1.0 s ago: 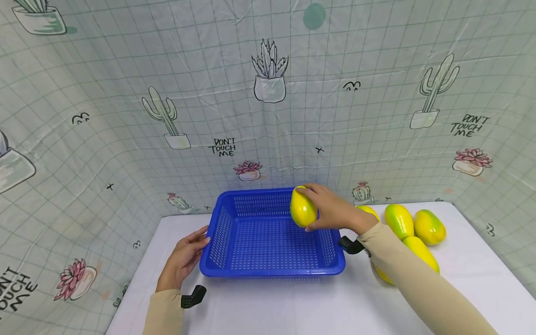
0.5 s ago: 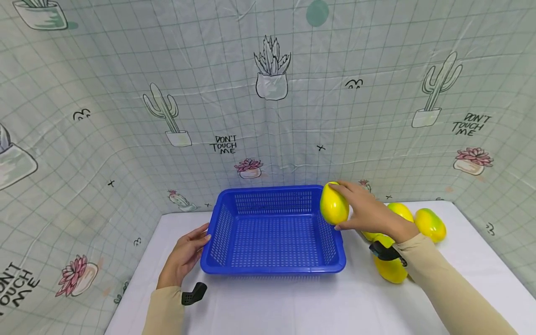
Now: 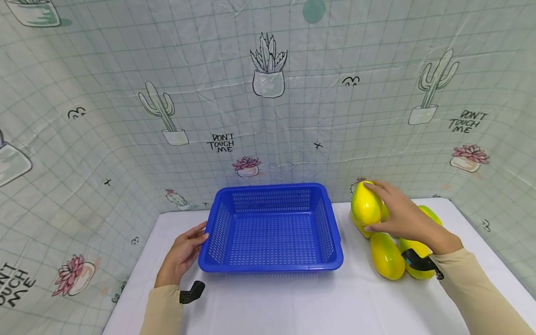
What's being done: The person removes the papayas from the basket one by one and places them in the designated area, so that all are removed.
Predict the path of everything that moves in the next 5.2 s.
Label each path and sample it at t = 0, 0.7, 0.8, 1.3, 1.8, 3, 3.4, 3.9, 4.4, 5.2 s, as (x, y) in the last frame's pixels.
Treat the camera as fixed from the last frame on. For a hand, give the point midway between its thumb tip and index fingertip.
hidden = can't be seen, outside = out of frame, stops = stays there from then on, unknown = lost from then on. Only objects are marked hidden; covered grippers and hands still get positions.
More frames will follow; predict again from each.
yellow-green papaya: (367, 205) (403, 210) (407, 211) (433, 219) (449, 236) (449, 260) (446, 260) (445, 259) (447, 259) (450, 259)
right hand: (365, 206) (400, 211) (404, 211) (431, 219) (445, 236) (447, 259) (443, 259) (441, 257) (441, 256) (443, 245)

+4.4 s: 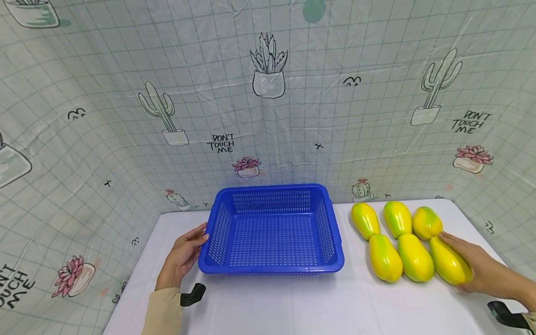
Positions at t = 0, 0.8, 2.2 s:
right hand: (443, 258) (445, 247) (449, 234)

